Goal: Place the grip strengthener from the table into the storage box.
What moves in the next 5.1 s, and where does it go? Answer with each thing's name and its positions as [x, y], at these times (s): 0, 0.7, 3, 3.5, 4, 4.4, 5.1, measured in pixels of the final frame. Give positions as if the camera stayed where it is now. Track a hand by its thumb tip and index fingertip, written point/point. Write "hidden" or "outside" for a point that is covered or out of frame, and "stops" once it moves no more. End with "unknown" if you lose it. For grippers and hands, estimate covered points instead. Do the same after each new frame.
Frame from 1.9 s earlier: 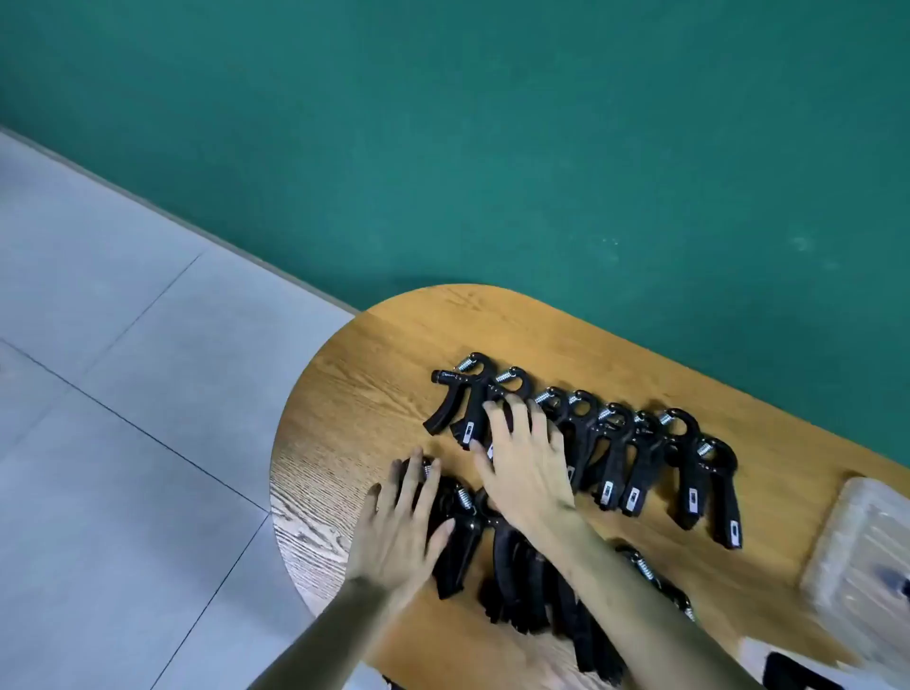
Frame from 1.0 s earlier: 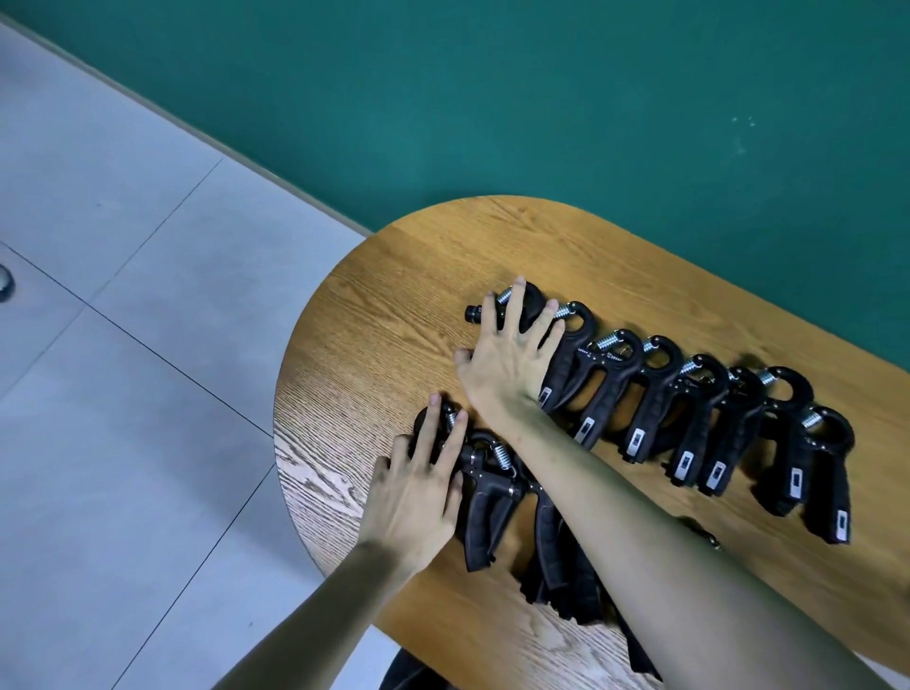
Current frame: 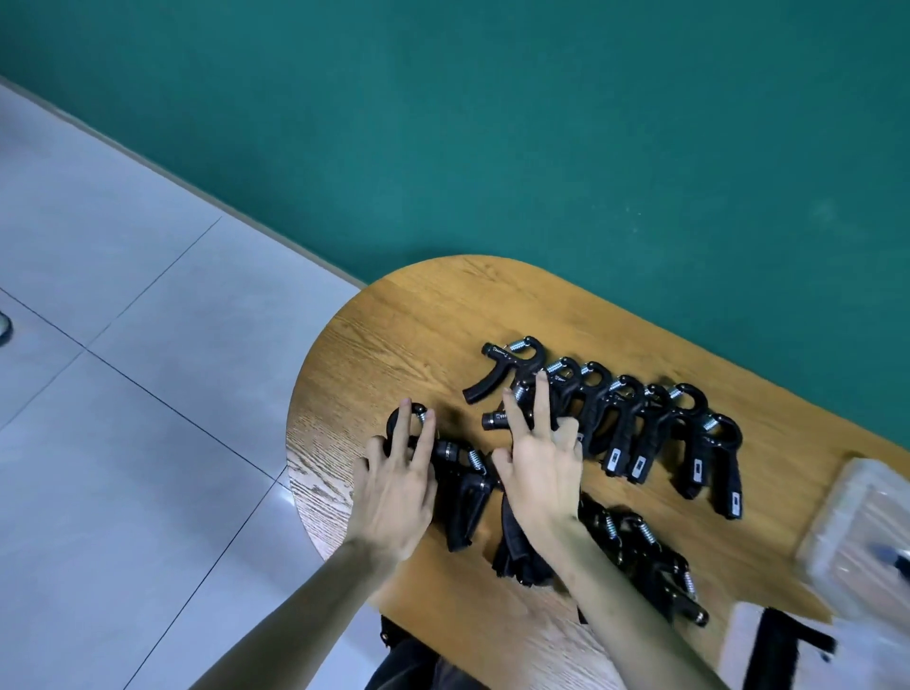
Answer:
black grip strengthener: [533, 424] outside hidden outside stops
black grip strengthener: [412, 448] [777, 607] hidden outside stops
left hand: [424, 468]/[420, 407] [775, 630]/[806, 531] unknown
right hand: [512, 458]/[515, 397] outside unknown

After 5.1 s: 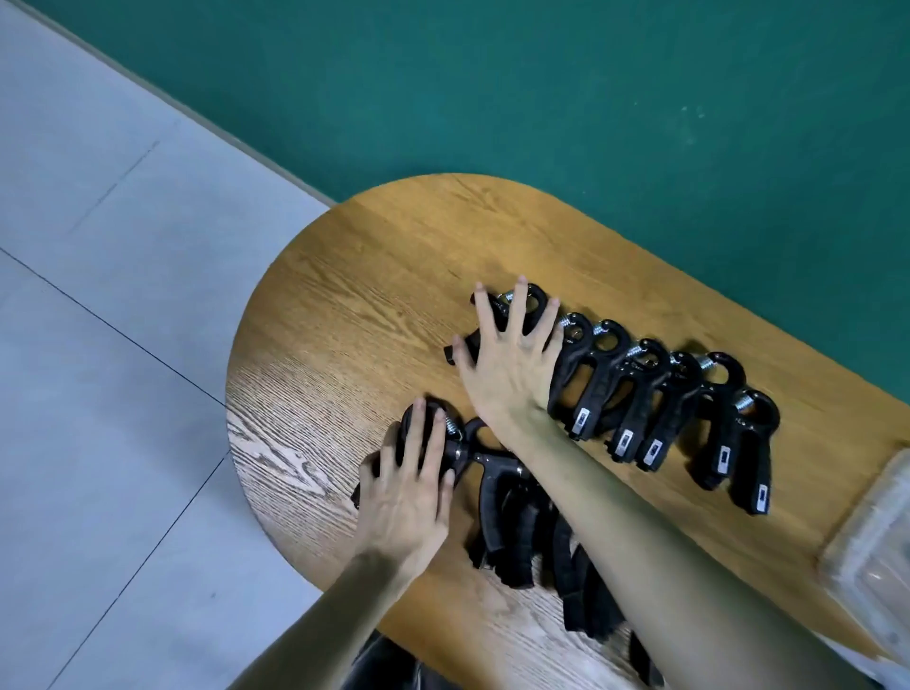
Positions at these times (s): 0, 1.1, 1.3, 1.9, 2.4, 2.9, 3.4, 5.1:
black grip strengthener: [512, 324] [494, 325] [510, 333] [671, 577] outside outside outside outside
black grip strengthener: [422, 450] [399, 451] [401, 456] [482, 578] outside outside outside outside
left hand: [450, 472]/[430, 412] [417, 472]/[407, 400] [420, 474]/[406, 404] [526, 606]/[508, 517] outside outside outside unknown
right hand: [457, 336]/[489, 283] [481, 349]/[475, 290] [495, 366]/[491, 306] [639, 625]/[657, 534] outside outside outside unknown

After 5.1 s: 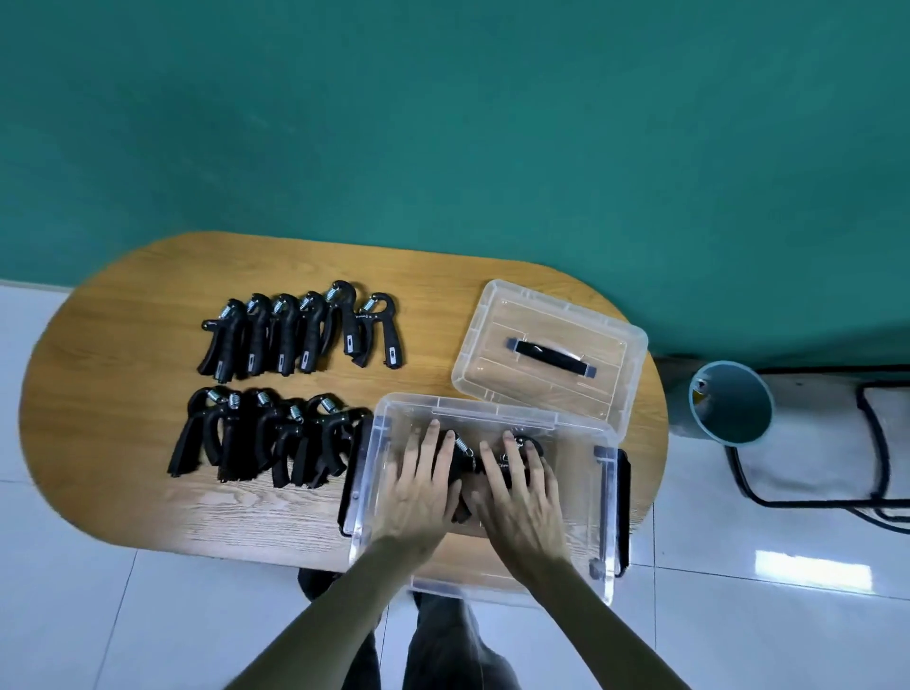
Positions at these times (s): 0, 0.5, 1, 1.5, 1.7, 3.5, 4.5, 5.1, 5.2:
black grip strengthener: [226, 336] [226, 336] [226, 336] [226, 336] [226, 336] [193, 352] [236, 417] [490, 473] [511, 478]
black grip strengthener: [196, 427] [196, 427] [196, 427] [196, 427] [196, 427] [152, 439] [109, 456] [369, 478] [400, 481]

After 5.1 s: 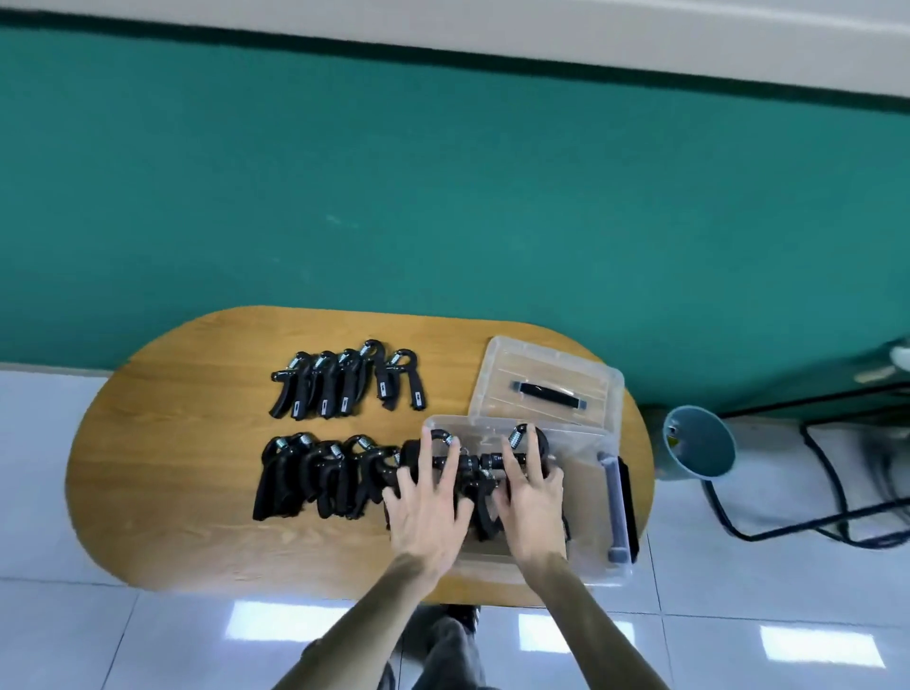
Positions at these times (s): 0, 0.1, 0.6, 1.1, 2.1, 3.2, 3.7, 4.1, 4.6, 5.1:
black grip strengthener: [523, 467] [539, 472] [541, 481] [535, 486] [534, 486] [534, 486] [534, 486] hidden hidden hidden
black grip strengthener: [434, 469] [455, 474] [477, 482] [477, 480] [474, 487] [474, 487] hidden hidden hidden hidden
left hand: [462, 493]/[449, 434] [483, 499]/[470, 442] [502, 498]/[486, 453] [498, 502]/[487, 452] [501, 498]/[488, 465] [271, 484]/[246, 449] [279, 460]/[257, 437] [291, 461]/[265, 435] [285, 460]/[261, 433] [280, 478]/[258, 434]
right hand: [506, 492]/[507, 442] [523, 497]/[524, 449] [527, 496]/[528, 459] [536, 527]/[525, 468] [516, 476]/[523, 449] [292, 461]/[308, 426] [282, 417]/[288, 389] [263, 398]/[275, 370] [270, 404]/[271, 365] [288, 395]/[266, 366]

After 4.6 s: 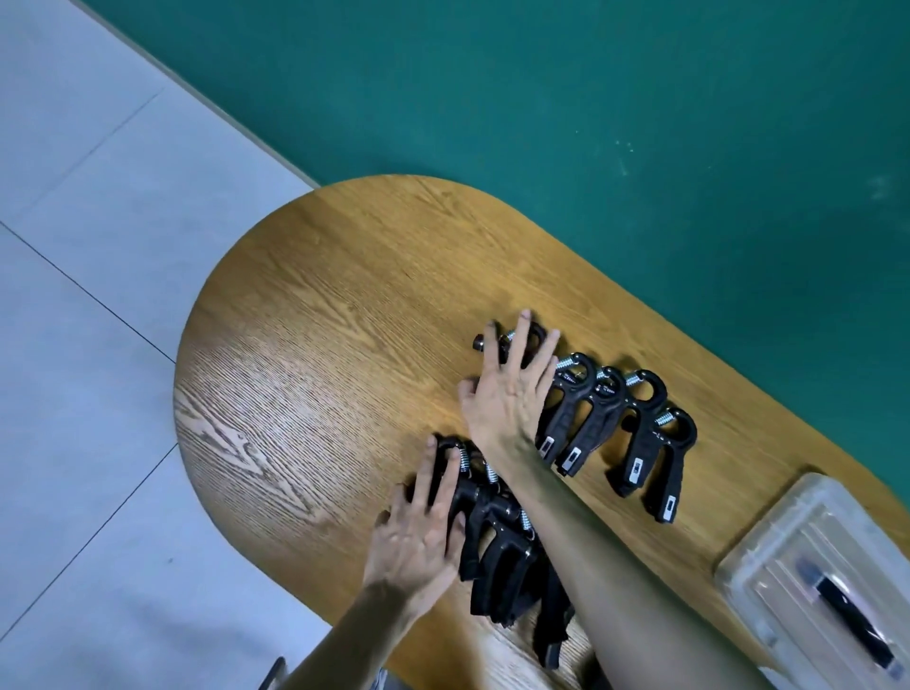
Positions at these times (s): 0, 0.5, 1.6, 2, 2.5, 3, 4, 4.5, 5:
black grip strengthener: [515, 360] [513, 369] outside outside outside outside outside outside outside
black grip strengthener: [445, 479] [439, 481] outside outside outside outside outside outside outside
left hand: [467, 513]/[455, 452] [445, 525]/[451, 454] outside outside outside outside outside outside outside/[661, 612]
right hand: [468, 384]/[497, 325] [503, 395]/[497, 333] outside outside outside outside outside outside outside/[805, 641]

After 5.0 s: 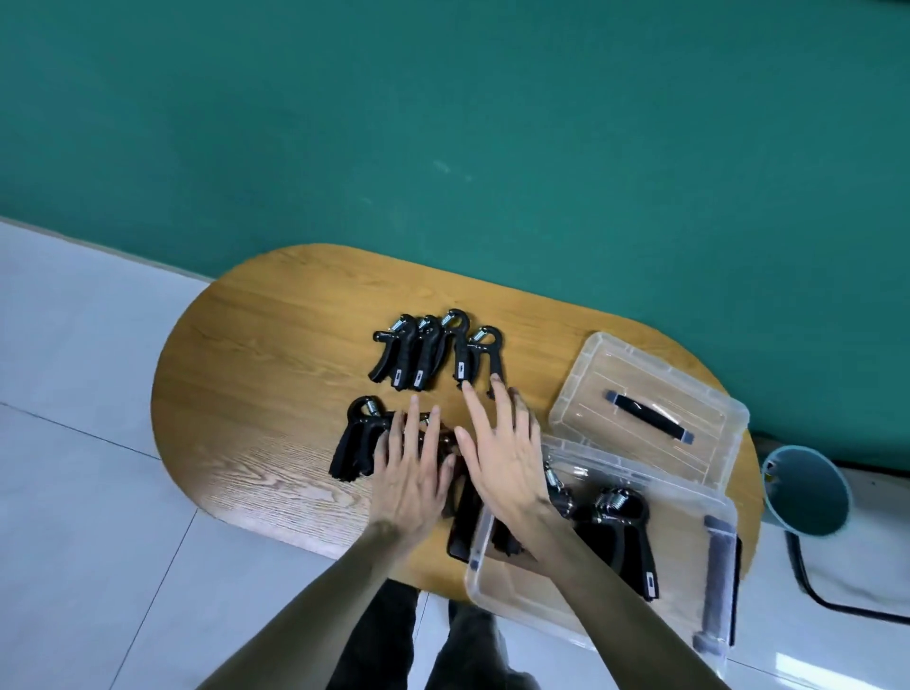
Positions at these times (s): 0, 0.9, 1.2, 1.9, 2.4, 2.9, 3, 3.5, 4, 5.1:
black grip strengthener: [397, 349] [397, 349] [397, 341] [409, 347] [525, 409] [651, 527] [648, 534] [628, 527] stops
black grip strengthener: [357, 434] [357, 434] [364, 420] [346, 415] [428, 407] [560, 497] [560, 506] [550, 499] [551, 497] [525, 513]
left hand: [446, 451]/[424, 408] [380, 432]/[365, 398] [379, 438]/[367, 396] [361, 437]/[345, 382] [442, 427]/[431, 371] [570, 520]/[570, 463] [567, 529]/[566, 475] [557, 509]/[550, 460] [556, 517]/[556, 467] [443, 456]/[427, 426]
right hand: [464, 422]/[474, 382] [371, 351]/[387, 323] [369, 357]/[382, 321] [404, 384]/[397, 334] [503, 439]/[513, 378] [618, 547]/[642, 492] [620, 557]/[642, 502] [607, 538]/[626, 498] [609, 524]/[629, 497] [490, 438]/[499, 414]

